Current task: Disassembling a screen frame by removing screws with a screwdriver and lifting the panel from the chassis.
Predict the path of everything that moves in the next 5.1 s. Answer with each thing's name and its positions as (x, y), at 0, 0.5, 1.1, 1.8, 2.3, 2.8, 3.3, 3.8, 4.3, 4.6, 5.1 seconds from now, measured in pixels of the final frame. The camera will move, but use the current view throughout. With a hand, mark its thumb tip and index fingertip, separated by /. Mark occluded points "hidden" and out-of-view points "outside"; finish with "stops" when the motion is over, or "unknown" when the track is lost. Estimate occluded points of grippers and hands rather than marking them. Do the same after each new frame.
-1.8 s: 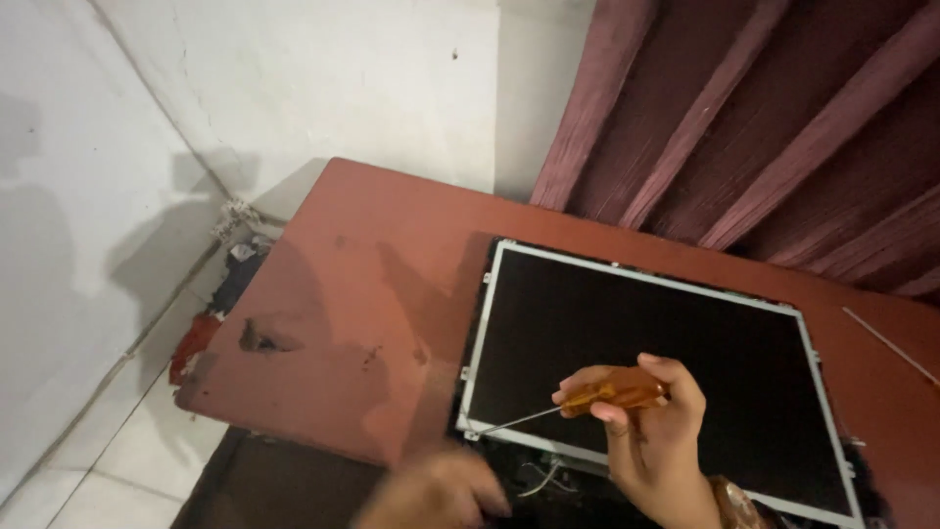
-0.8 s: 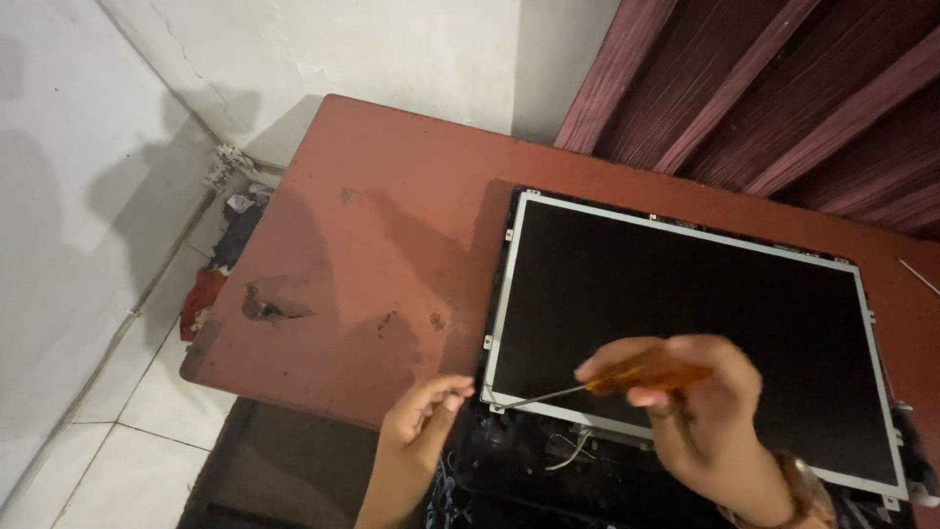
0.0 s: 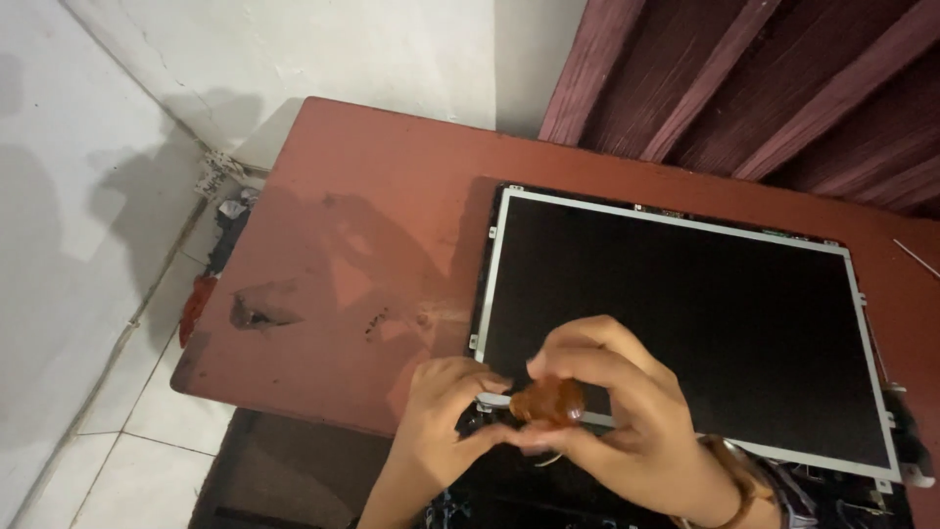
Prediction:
large amber-handled screwdriver: (540, 403) (482, 406) (500, 390) (513, 396) (553, 342) (664, 393) (644, 292) (612, 293) (599, 290) (584, 304) (517, 301)
left hand: (519, 427)/(504, 392) (494, 398)/(480, 409) (471, 408)/(477, 391) (486, 401)/(469, 411) (488, 412)/(484, 395) (405, 386)/(425, 379) (392, 254)/(393, 256) (383, 249)/(388, 247) (376, 245)/(379, 239) (369, 241)/(375, 236) (465, 301)/(503, 268)
right hand: (528, 445)/(534, 362) (481, 443)/(481, 422) (480, 426)/(473, 396) (485, 423)/(475, 393) (507, 393)/(484, 372) (537, 390)/(513, 390) (548, 327)/(552, 321) (518, 328)/(513, 325) (506, 321)/(495, 322) (494, 334)/(471, 335) (477, 328)/(474, 322)

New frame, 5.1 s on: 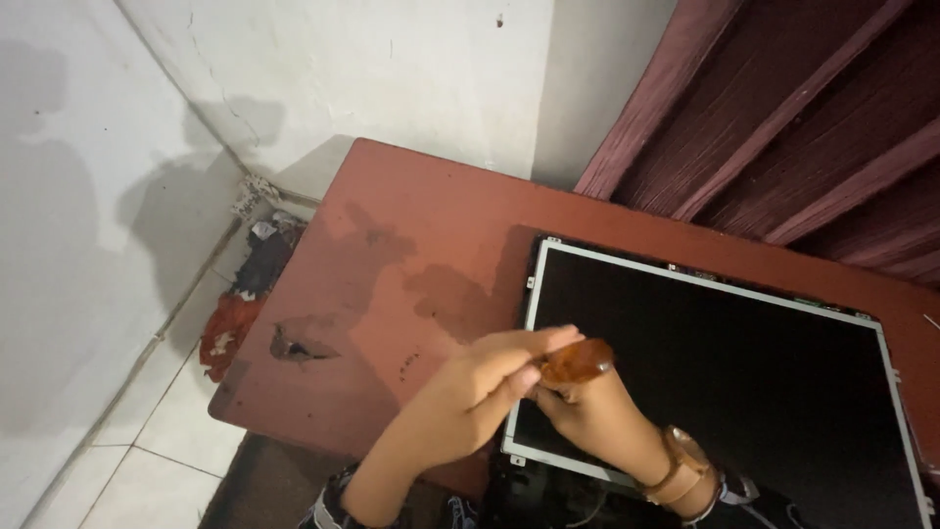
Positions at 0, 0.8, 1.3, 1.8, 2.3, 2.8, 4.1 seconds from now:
large amber-handled screwdriver: (570, 364) (549, 340) (554, 353) (559, 355) (566, 359) (568, 326) (684, 318)
left hand: (531, 368)/(564, 335) (578, 410)/(568, 325) (562, 386)/(562, 309) (544, 374)/(556, 332) (547, 384)/(558, 342) (489, 364)/(493, 336) (427, 313)/(429, 313)
right hand: (523, 384)/(519, 378) (514, 387)/(508, 383) (518, 386)/(511, 382) (516, 383)/(503, 372) (512, 396)/(504, 383) (528, 381)/(510, 359) (583, 335)/(597, 340)

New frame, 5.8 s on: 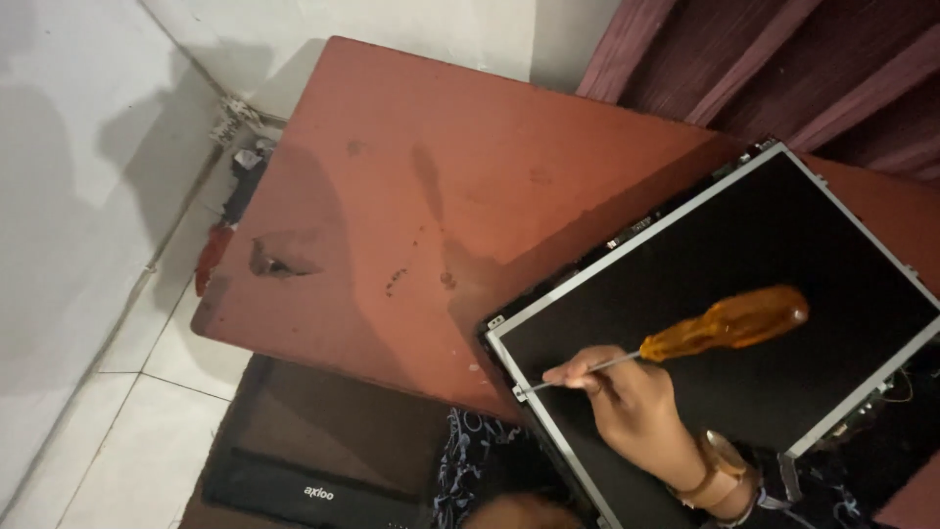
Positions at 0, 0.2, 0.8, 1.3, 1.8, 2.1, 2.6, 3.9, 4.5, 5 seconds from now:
large amber-handled screwdriver: (679, 341) (670, 356) (594, 373) (578, 423) (584, 402) (562, 434) (575, 403) (589, 450) (633, 390) (747, 380)
left hand: outside/(574, 521) (519, 460)/(528, 456) (510, 398)/(538, 357) (600, 444)/(572, 365) (581, 462)/(585, 307) (549, 431)/(564, 410) (586, 438)/(617, 364) (595, 455)/(614, 394) (517, 403)/(514, 389) (394, 258)/(401, 273)
right hand: (585, 370)/(575, 378) (579, 380)/(567, 384) (544, 405)/(551, 406) (524, 433)/(513, 425) (519, 429)/(506, 417) (538, 437)/(530, 424) (529, 437)/(522, 427) (545, 436)/(547, 432) (553, 405)/(517, 380) (609, 345)/(595, 350)

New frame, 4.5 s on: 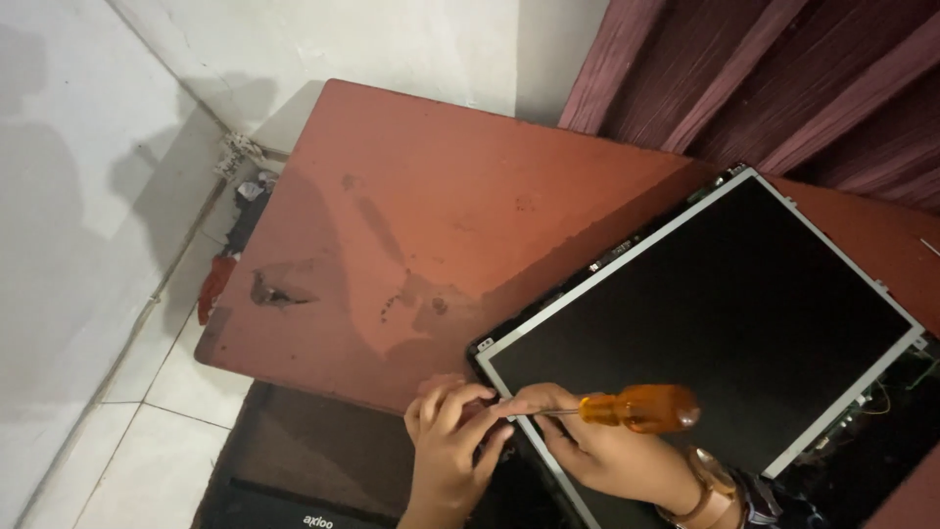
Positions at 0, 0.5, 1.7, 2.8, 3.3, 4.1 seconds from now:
large amber-handled screwdriver: (614, 408) (714, 395) (686, 349) (623, 335) (572, 301) (578, 303)
left hand: (509, 425)/(506, 411) (390, 288)/(397, 303) (383, 251)/(389, 246) (439, 352)/(447, 338) (407, 277)/(398, 293) (422, 277)/(436, 265)
right hand: (541, 425)/(506, 402) (589, 366)/(577, 371) (578, 344)/(566, 347) (529, 345)/(504, 340) (516, 342)/(511, 344) (505, 339)/(495, 338)

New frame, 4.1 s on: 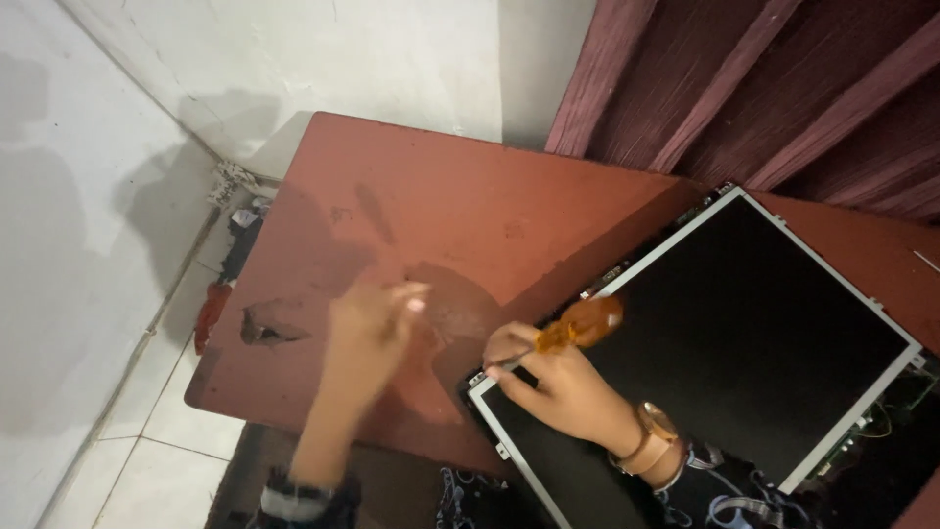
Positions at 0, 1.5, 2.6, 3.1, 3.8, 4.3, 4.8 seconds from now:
large amber-handled screwdriver: (566, 332) (517, 350) (521, 313) (569, 402) (602, 310) stops
left hand: (411, 307)/(425, 295) (494, 367)/(513, 303) (504, 394)/(481, 273) (474, 361)/(470, 367) (355, 338)/(348, 341) (389, 303)/(390, 302) (403, 289)/(402, 283)
right hand: (494, 372)/(485, 370) (494, 370)/(502, 379) (501, 362)/(487, 356) (497, 355)/(487, 363) (531, 303)/(509, 312) stops

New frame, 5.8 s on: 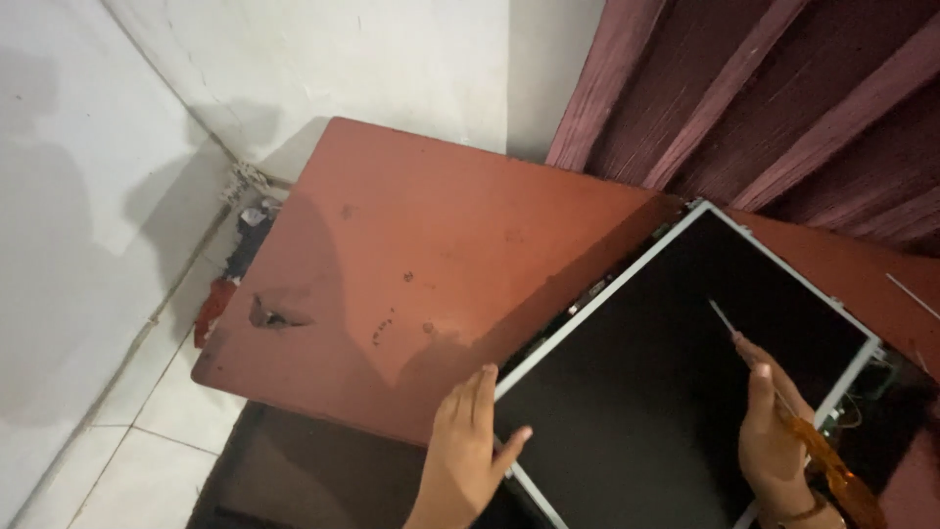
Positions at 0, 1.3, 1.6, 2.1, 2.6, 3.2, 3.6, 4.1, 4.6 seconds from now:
large amber-handled screwdriver: (801, 429) outside outside (744, 438) (748, 447) (627, 425) (623, 431) (530, 481) (578, 486)
LCD panel in black chassis: (687, 394) (704, 417) (704, 430) (710, 437) (692, 397) (690, 392) (693, 402) (630, 413) (630, 413)
left hand: (527, 427)/(491, 369) (560, 437)/(548, 446) (596, 510)/(582, 516) (526, 389)/(486, 358) (497, 402)/(480, 363) (499, 463)/(471, 417) (497, 470)/(471, 428) (489, 481)/(542, 427) (533, 469)/(562, 440)
right hand: (759, 360)/(737, 338) outside outside/(923, 512) (665, 382)/(638, 362) (669, 419)/(631, 420) (546, 426)/(524, 427) (536, 430)/(516, 436) (533, 476)/(540, 488) (534, 479)/(549, 473)

